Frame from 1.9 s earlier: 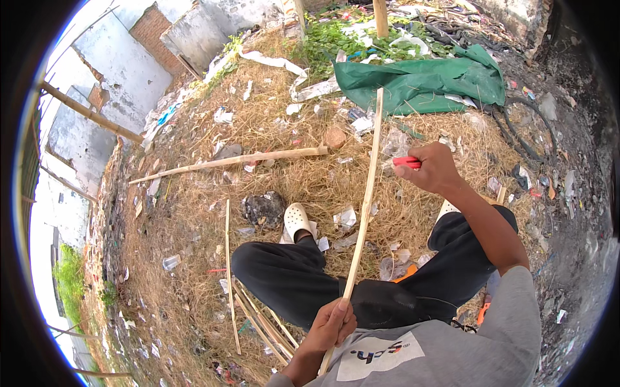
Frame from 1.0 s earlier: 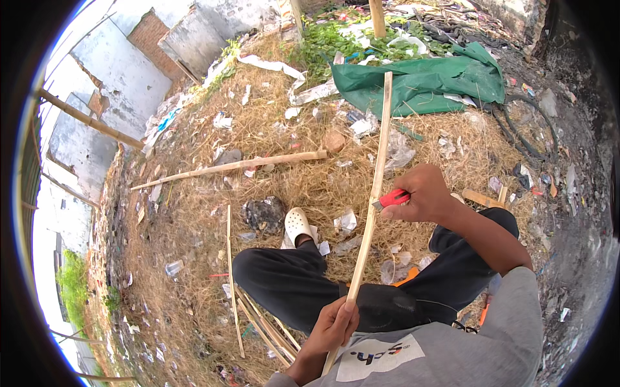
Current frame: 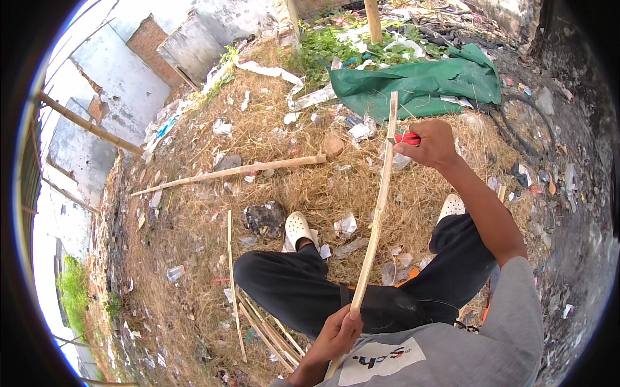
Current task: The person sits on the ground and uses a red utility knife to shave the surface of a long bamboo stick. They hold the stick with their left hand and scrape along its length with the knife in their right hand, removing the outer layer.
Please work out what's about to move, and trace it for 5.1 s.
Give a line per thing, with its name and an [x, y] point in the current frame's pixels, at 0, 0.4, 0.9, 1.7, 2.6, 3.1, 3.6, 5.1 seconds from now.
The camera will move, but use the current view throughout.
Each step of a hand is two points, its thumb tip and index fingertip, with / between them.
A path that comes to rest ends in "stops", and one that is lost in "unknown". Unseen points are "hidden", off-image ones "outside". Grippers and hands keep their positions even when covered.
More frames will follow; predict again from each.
long bamboo strip: [378, 223] [382, 228] [382, 228] [405, 231] [392, 188] [406, 192] [375, 178] [357, 173]
red utility knife: [409, 139] [446, 101] [418, 131] [449, 100] [437, 90] [463, 86] [396, 128] [376, 195]
left hand: [354, 310]/[357, 326] [354, 323]/[354, 336] [351, 319]/[354, 334] [352, 333]/[353, 347] [346, 279]/[361, 285] [345, 294]/[359, 302] [359, 242]/[382, 244] [359, 259]/[366, 254]
right hand: [392, 147]/[417, 140] [426, 97]/[443, 116] [397, 143]/[415, 145] [431, 95]/[447, 117] [419, 79]/[427, 94] [452, 68]/[444, 78] [378, 137]/[384, 151] [366, 211]/[397, 187]

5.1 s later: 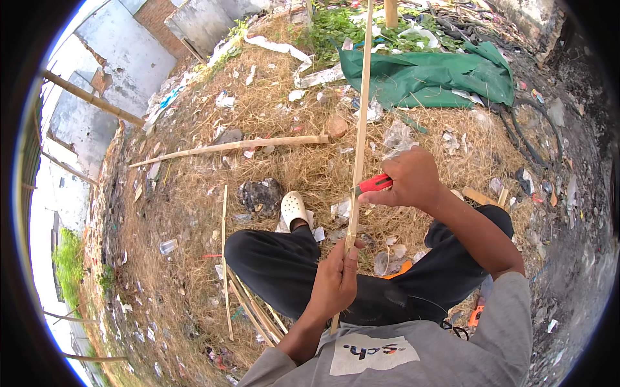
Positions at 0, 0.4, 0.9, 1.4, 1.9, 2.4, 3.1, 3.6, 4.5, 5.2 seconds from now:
long bamboo strip: [359, 160] [375, 169] [351, 161] [368, 162] [350, 161] [351, 167] [348, 167] [343, 164] [381, 187] [326, 180]
red utility knife: [377, 184] [395, 146] [369, 217] [374, 194] [365, 218] [368, 205] [365, 195] [360, 211] [425, 106] [443, 119]
left hand: [354, 250]/[362, 245] [358, 282]/[364, 279] [342, 257]/[348, 243] [351, 263]/[362, 254] [341, 252]/[355, 243] [345, 248]/[344, 231] [339, 249]/[336, 232] [341, 240]/[335, 222] [339, 300]/[339, 284] [312, 277]/[327, 269]
right hand: [365, 201]/[400, 178] [384, 150]/[415, 145] [358, 236]/[392, 211] [362, 210]/[396, 192] [354, 238]/[391, 215] [356, 225]/[393, 200] [355, 215]/[390, 188] [350, 228]/[386, 204] [407, 109]/[433, 116] [425, 123]/[452, 134]

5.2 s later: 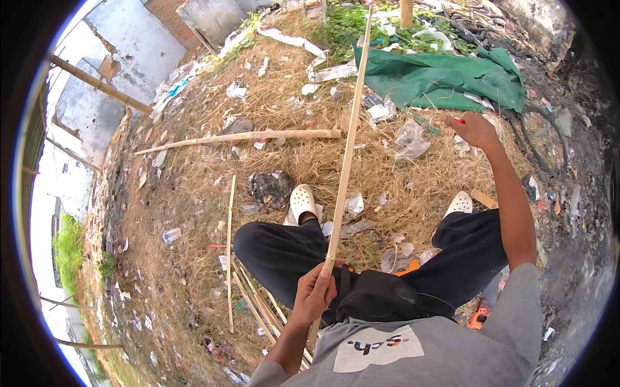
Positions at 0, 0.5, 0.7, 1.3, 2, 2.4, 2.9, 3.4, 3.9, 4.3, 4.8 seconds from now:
long bamboo strip: [346, 172] [373, 141] [376, 142] [385, 153] [400, 171] [384, 161] [382, 164] [378, 166] [423, 197] [413, 172] [421, 163]
red utility knife: [460, 121] [386, 195] [385, 200] [404, 150] [430, 126] [400, 167] [404, 155] [402, 146] [486, 93] [446, 109] [461, 106]
left hand: [327, 270]/[342, 263] [363, 229]/[371, 215] [365, 235]/[369, 217] [362, 256]/[368, 243] [353, 290]/[362, 277] [356, 275]/[365, 263] [356, 281]/[364, 270] [354, 288]/[362, 278] [344, 325]/[354, 319] [355, 280]/[372, 281] outside/[382, 354]
right hand: [444, 123]/[468, 137] [372, 217]/[408, 195] [374, 218]/[410, 196] [386, 172]/[422, 160] [416, 129]/[442, 137] [386, 187]/[421, 169] [389, 175]/[425, 158] [393, 153]/[424, 144] [472, 80]/[486, 110] [432, 104]/[433, 124] [443, 93]/[443, 110]

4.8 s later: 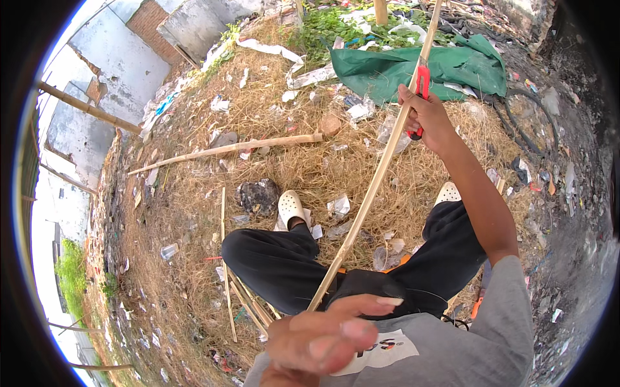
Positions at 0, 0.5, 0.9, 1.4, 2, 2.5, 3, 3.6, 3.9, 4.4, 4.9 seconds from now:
long bamboo strip: [387, 159] [389, 161] [390, 164] [396, 152] [372, 155] [340, 145] [349, 147] [363, 160] [385, 176] [340, 173] [335, 132]
red utility knife: [421, 95] [426, 91] [427, 91] [425, 92] [409, 81] [369, 187] [371, 191] [386, 150] [419, 94] [437, 107] [395, 173]
left hand: outside/[304, 350] outside outside [263, 380]/[277, 336] [347, 251]/[355, 267] [335, 214]/[346, 233] [342, 220]/[351, 239] [340, 257]/[346, 279] [332, 298]/[331, 320] [311, 284]/[319, 299] [333, 213]/[348, 226]
right hand: [401, 86]/[404, 102] [407, 82]/[409, 99] [404, 82]/[407, 100] [406, 84]/[407, 103] [399, 86]/[406, 112] [355, 209]/[388, 185] [357, 214]/[391, 187] [370, 167]/[404, 154] [403, 97]/[430, 105] [421, 110]/[450, 126] [383, 194]/[411, 174]

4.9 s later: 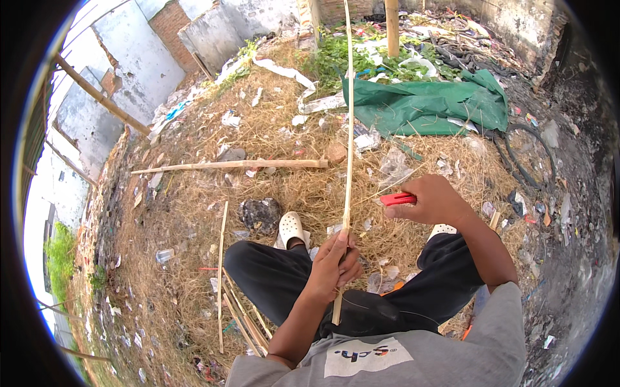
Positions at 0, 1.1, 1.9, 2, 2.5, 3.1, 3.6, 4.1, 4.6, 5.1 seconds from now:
long bamboo strip: [350, 160] [364, 179] [388, 199] [394, 206] [346, 192] [355, 177] [355, 178] [363, 183] [369, 189] [394, 204]
red utility knife: [399, 200] [386, 182] [425, 137] [438, 131] [427, 163] [374, 216] [376, 207] [388, 172] [400, 155] [450, 127]
left hand: [341, 232]/[353, 244] [347, 258]/[356, 276] [331, 313]/[332, 330] [327, 323]/[326, 339] [322, 289]/[327, 302] [346, 251]/[350, 269] [349, 261]/[349, 272] [351, 279]/[345, 290] [345, 297]/[340, 303] [345, 310]/[342, 314]
right hand: [386, 218]/[413, 203] [374, 202]/[406, 189] [409, 142]/[434, 147] [423, 130]/[444, 139] [412, 164]/[435, 173] [363, 232]/[395, 211] [362, 228]/[394, 208] [374, 188]/[405, 176] [384, 165]/[414, 160] [435, 121]/[450, 144]

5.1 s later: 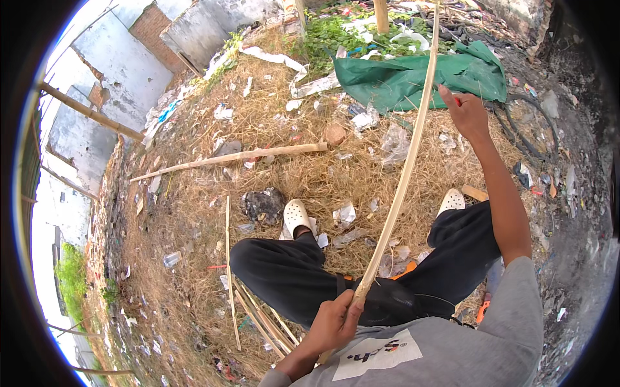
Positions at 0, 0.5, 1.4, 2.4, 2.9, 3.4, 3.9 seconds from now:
long bamboo strip: [403, 184] [360, 159] [387, 173] [381, 198] [389, 173] [415, 187] [386, 190]
red utility knife: [454, 100] [383, 209] [414, 131] [446, 97] [460, 82] [473, 75] [495, 81]
left hand: [360, 301]/[357, 306] [359, 249]/[358, 234] [366, 293]/[359, 269] [321, 332]/[320, 312] [344, 301]/[338, 280] [354, 312]/[352, 292] [344, 312]/[337, 293]
right hand: [438, 93]/[456, 117] [372, 224]/[402, 202] [399, 138]/[425, 134] [492, 88]/[498, 112] [443, 75]/[447, 91] [454, 68]/[456, 80] [487, 78]/[490, 88]

